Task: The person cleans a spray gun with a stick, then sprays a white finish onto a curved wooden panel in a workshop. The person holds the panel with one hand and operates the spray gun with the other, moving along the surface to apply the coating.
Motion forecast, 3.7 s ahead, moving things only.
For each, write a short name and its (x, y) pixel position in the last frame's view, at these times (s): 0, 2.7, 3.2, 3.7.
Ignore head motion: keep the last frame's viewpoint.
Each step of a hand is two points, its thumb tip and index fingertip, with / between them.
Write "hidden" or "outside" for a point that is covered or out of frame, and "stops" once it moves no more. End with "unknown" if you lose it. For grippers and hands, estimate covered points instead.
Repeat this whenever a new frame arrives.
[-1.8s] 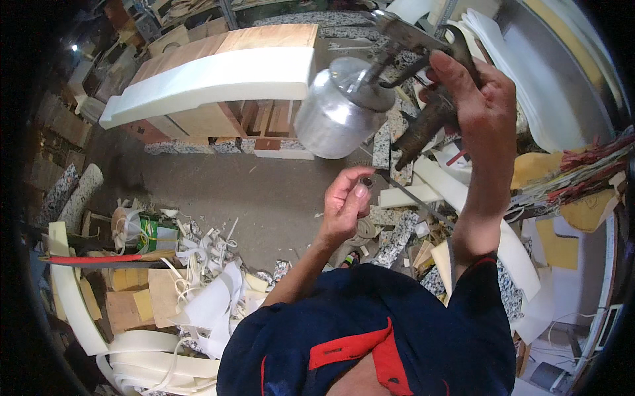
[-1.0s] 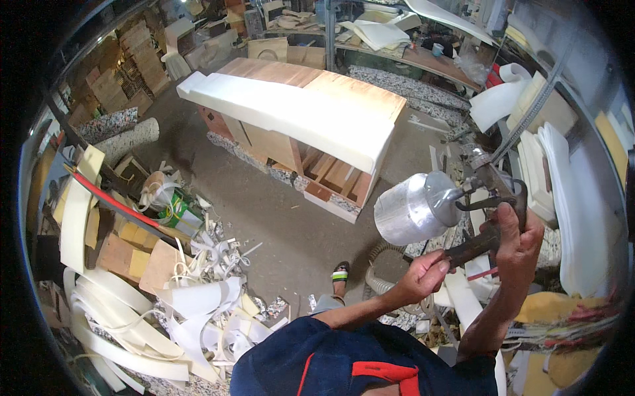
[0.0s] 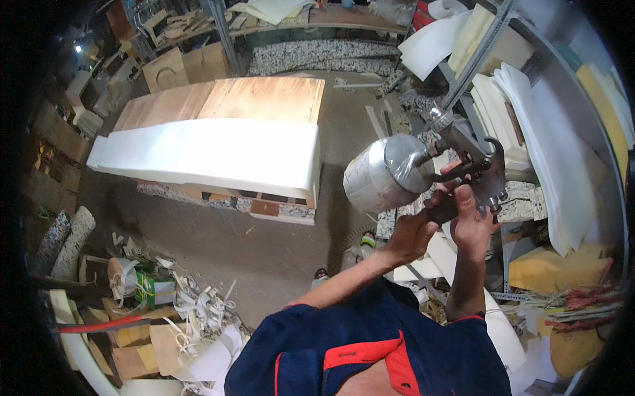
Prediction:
metal spray gun with cup: (422, 163) (348, 166) (349, 164) (354, 159)
clear coiled air hose: (355, 249) (370, 175) stops
right hand: (462, 183)/(454, 166) (353, 166)/(345, 163) (355, 164)/(348, 161) (360, 161)/(353, 156)

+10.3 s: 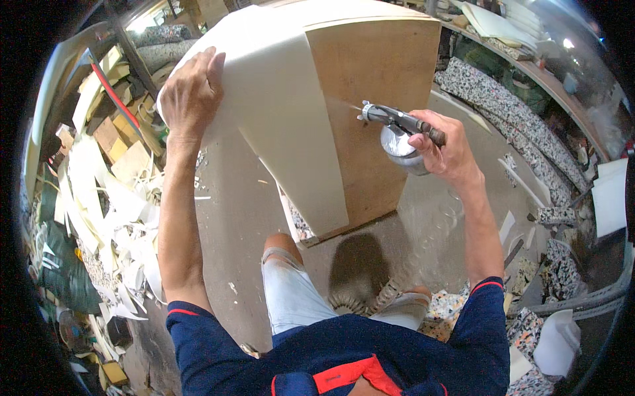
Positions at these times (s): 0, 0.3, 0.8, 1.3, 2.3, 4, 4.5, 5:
metal spray gun with cup: (402, 131) (400, 94) (439, 100) (456, 124) (428, 171) (394, 250) (426, 198) (456, 23)
clear coiled air hose: (407, 272) (392, 284) (411, 269) (406, 263) (386, 277) (351, 298) (381, 269) (532, 67)
right hand: (405, 139)/(412, 118) (412, 93)/(412, 84) (478, 72)/(456, 98) (523, 101)/(480, 110) (496, 173)/(454, 163) (418, 242)/(404, 248) (448, 196)/(434, 210) (462, 1)/(466, 38)

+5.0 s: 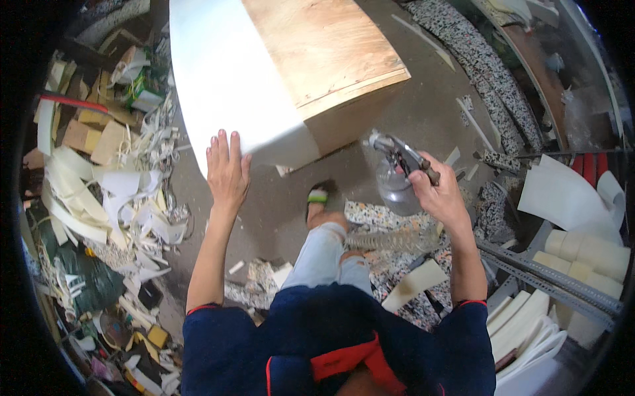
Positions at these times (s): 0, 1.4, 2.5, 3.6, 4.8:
metal spray gun with cup: (399, 170) (471, 63) (406, 1) outside outside
clear coiled air hose: (392, 241) (508, 80) (451, 13) outside outside
left hand: (247, 155)/(234, 132) (434, 234)/(424, 243) (419, 154)/(413, 164) (443, 117)/(441, 127) (449, 141)/(448, 146)
right hand: (406, 173)/(406, 164) (481, 63)/(460, 57) outside outside outside

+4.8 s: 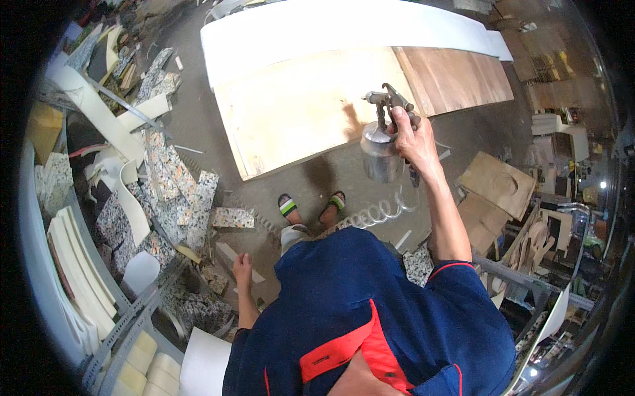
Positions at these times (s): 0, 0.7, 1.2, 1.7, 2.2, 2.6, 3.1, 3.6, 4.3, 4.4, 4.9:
metal spray gun with cup: (384, 131) (315, 150) (344, 186) (430, 140) (458, 115) (478, 105) (496, 102) (509, 101) (515, 100) (514, 100) (516, 116)
clear coiled air hose: (375, 214) (335, 229) (366, 235) (426, 207) (459, 172) (474, 153) (494, 141) (504, 136) (502, 132) (500, 133) (497, 144)
left hand: (245, 254)/(244, 255) (246, 264)/(244, 263) (244, 261)/(242, 261) (257, 240)/(255, 244) (302, 241)/(298, 245) (302, 199)/(298, 203) (334, 194)/(327, 199) (367, 188)/(357, 193) (374, 188)/(366, 193) (375, 186)/(366, 192) (379, 176)/(371, 182)
right hand: (394, 107)/(393, 125) (318, 135)/(329, 146) (351, 179)/(353, 181) (446, 123)/(432, 136) (468, 97)/(459, 111) (489, 89)/(481, 107) (504, 88)/(498, 102) (516, 90)/(511, 102) (524, 87)/(517, 97) (524, 87)/(517, 97) (528, 106)/(520, 114)

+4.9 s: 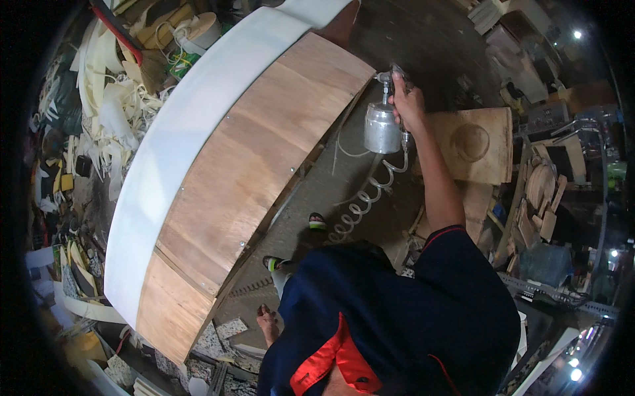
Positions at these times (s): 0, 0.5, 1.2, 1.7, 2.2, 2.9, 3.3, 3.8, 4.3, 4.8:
metal spray gun with cup: (384, 111) (395, 122) (365, 162) (301, 253) (250, 319) (237, 333) (220, 360) (210, 367) (271, 274) (358, 169)
clear coiled air hose: (363, 201) (377, 211) (359, 245) (324, 306) (290, 348) (280, 359) (261, 372) (252, 380) (311, 317) (368, 242)
left hand: (262, 303)/(265, 304) (261, 309)/(264, 310) (262, 320)/(265, 320) (261, 339)/(266, 338) (275, 359)/(279, 358) (278, 354)/(281, 352) (286, 358)/(288, 356) (299, 356)/(303, 354) (259, 346)/(263, 345) (274, 333)/(279, 333)
right hand: (394, 74)/(393, 98) (397, 96)/(402, 112) (368, 139)/(373, 154) (296, 242)/(309, 236) (243, 316)/(253, 308) (229, 335)/(234, 321) (214, 362)/(213, 350) (199, 368)/(203, 357) (252, 272)/(271, 243) (360, 143)/(363, 151)

